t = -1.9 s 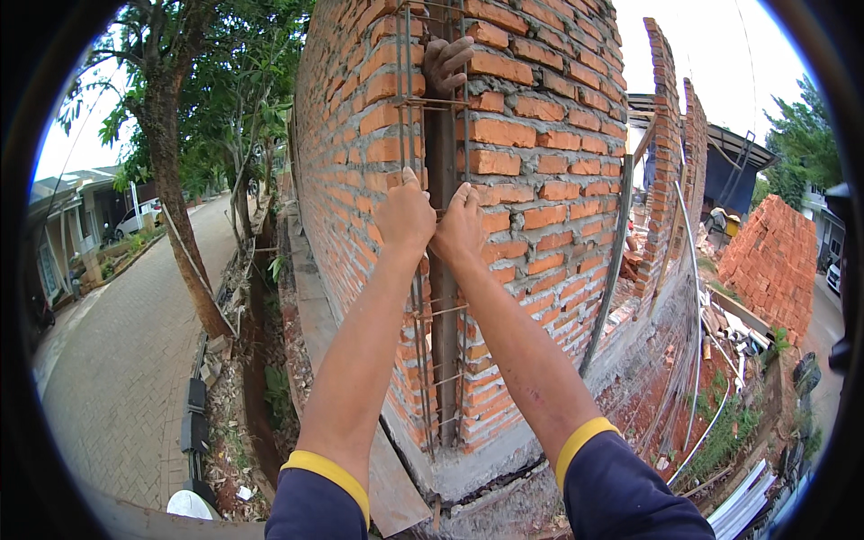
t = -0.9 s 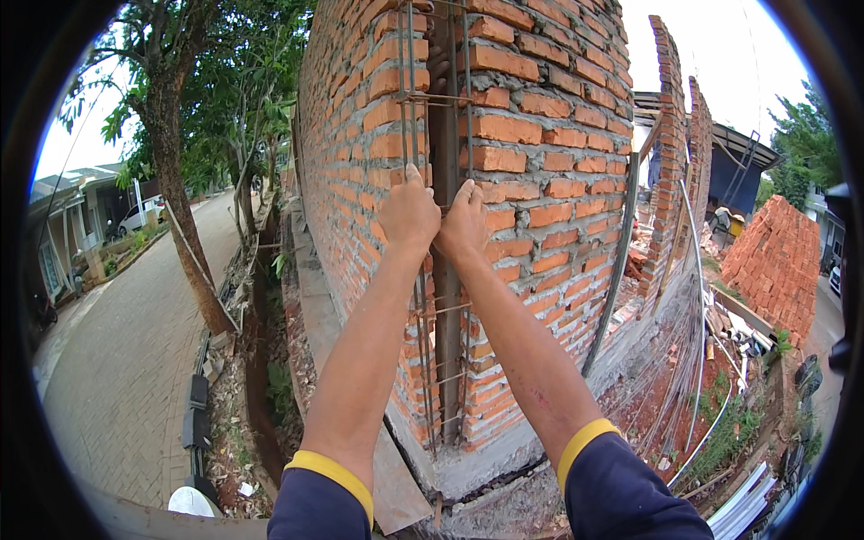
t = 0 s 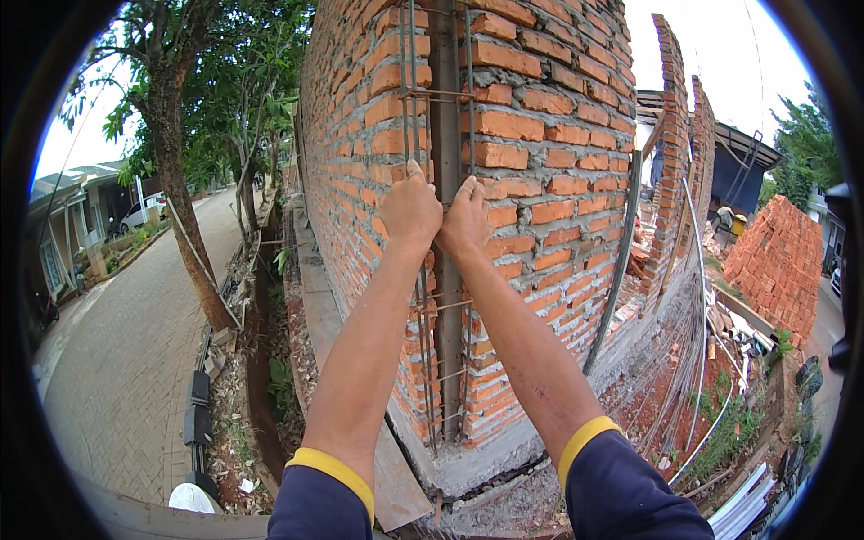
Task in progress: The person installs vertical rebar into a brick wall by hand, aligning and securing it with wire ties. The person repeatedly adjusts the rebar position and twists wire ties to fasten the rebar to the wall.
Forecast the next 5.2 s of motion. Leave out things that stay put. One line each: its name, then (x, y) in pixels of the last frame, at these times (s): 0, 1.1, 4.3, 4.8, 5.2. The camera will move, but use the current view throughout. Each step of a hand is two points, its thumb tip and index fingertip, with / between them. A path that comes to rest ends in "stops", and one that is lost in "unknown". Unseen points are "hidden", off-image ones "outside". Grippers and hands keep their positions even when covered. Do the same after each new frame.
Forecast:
right hand: (431, 203)/(476, 178) (435, 209)/(480, 176) outside outside outside

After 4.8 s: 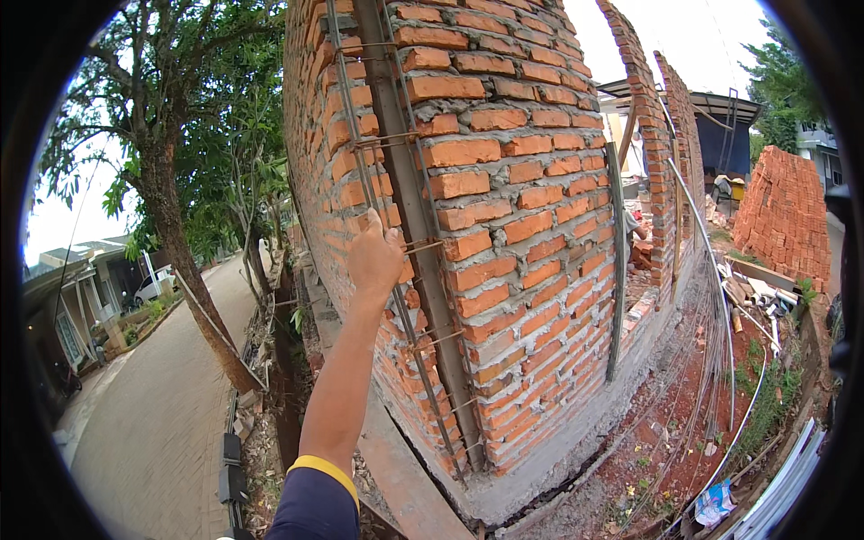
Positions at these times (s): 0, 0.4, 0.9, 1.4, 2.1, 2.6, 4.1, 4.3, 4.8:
right hand: outside outside outside outside (616, 512)/(621, 496) unknown

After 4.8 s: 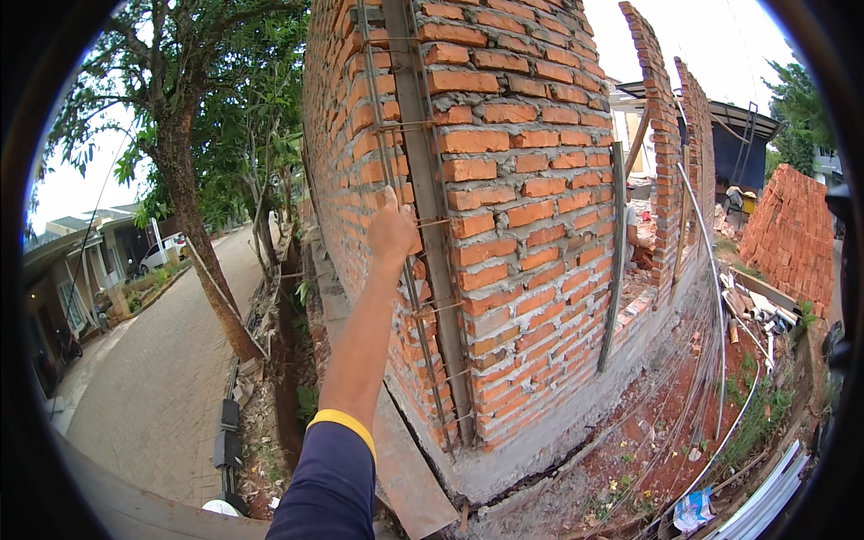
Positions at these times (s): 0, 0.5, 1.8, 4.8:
right hand: outside/(598, 538) outside outside outside

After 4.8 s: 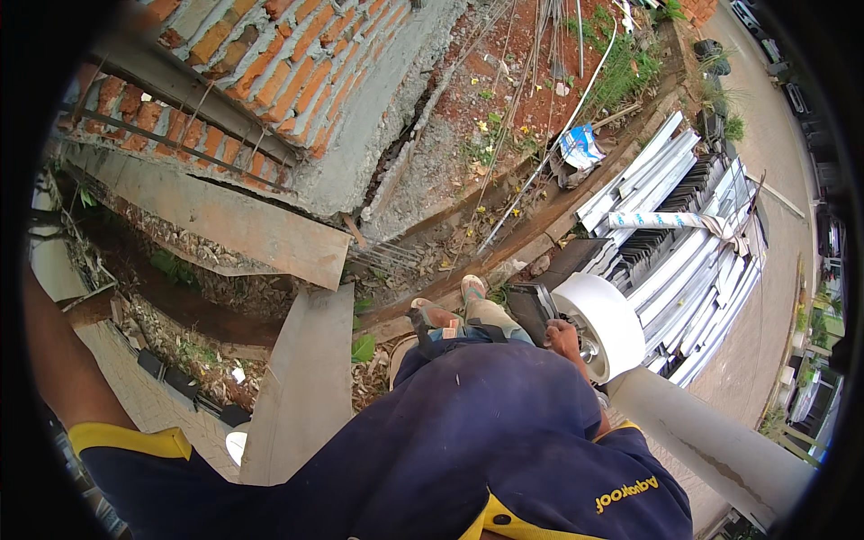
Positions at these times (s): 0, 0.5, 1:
metal pliers: (548, 308) (548, 294) (548, 281)
right hand: (549, 328)/(547, 323) (535, 339)/(535, 335) (557, 280)/(555, 275)

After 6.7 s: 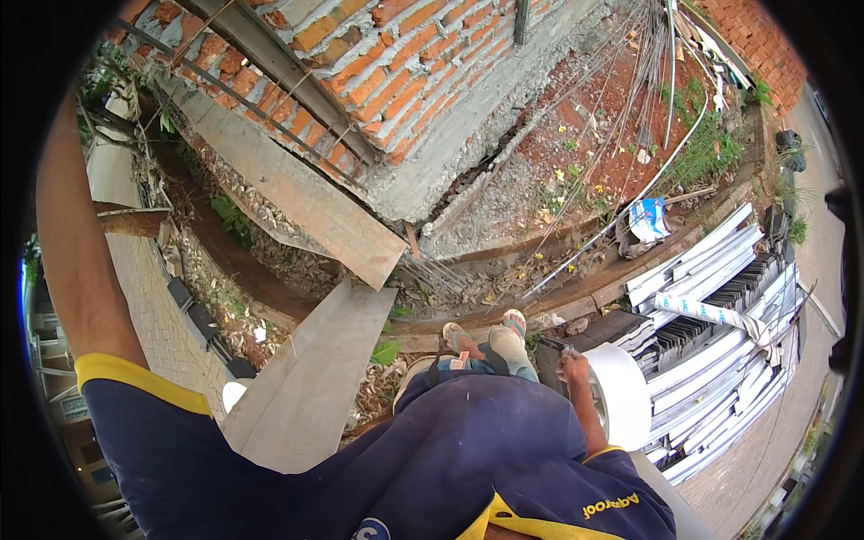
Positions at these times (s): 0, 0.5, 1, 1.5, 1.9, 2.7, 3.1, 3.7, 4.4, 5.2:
metal pliers: (558, 347) (572, 335) (549, 299) (523, 260) (521, 272) hidden hidden hidden hidden (206, 67)
right hand: (565, 361)/(562, 355) (580, 332)/(575, 332) (547, 345)/(548, 346) (523, 257)/(523, 255) (523, 264)/(521, 261) (250, 8)/outside (252, 2)/(256, 1) (239, 14)/(240, 12) (247, 93)/(240, 89) (222, 52)/(235, 54)

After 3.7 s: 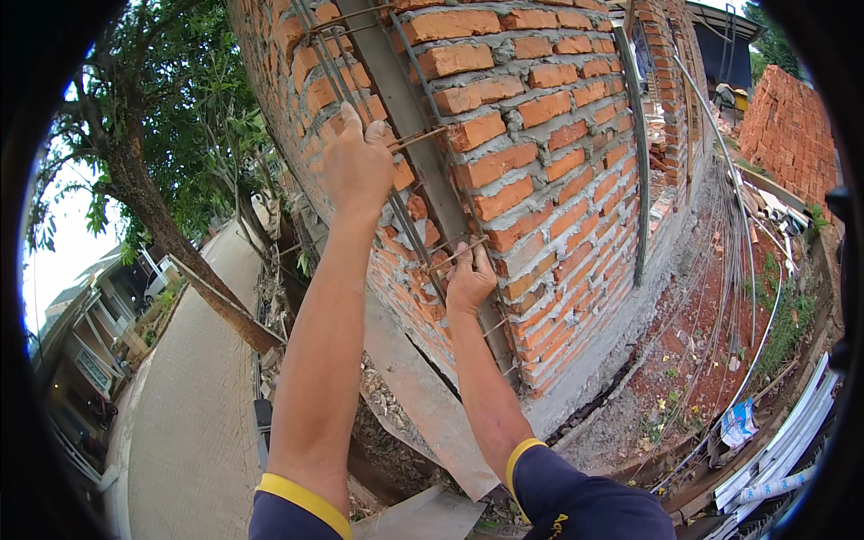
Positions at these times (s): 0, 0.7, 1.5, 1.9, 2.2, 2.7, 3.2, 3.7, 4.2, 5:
steel rebar cage: (402, 143) (395, 145) (380, 140) (382, 131) stops
metal pliers: hidden hidden (429, 276) (426, 259) (428, 266) (434, 256) (436, 249) (437, 247) (437, 246) (422, 254)
left hand: (379, 122)/(345, 112) (370, 119)/(337, 109) (363, 115)/(326, 103) (360, 113)/(327, 101) (361, 113)/(325, 101) (363, 114)/(328, 100) (366, 114)/(329, 102) (363, 115)/(329, 102) (365, 115)/(333, 105) (365, 116)/(333, 107)
right hand: (465, 243)/(464, 240) (470, 321)/(468, 317) (446, 270)/(452, 276) (439, 269)/(442, 270) (445, 266)/(445, 261) (449, 261)/(446, 261) (446, 270)/(446, 268) (445, 262)/(445, 252) (445, 261)/(445, 254) (435, 265)/(435, 260)

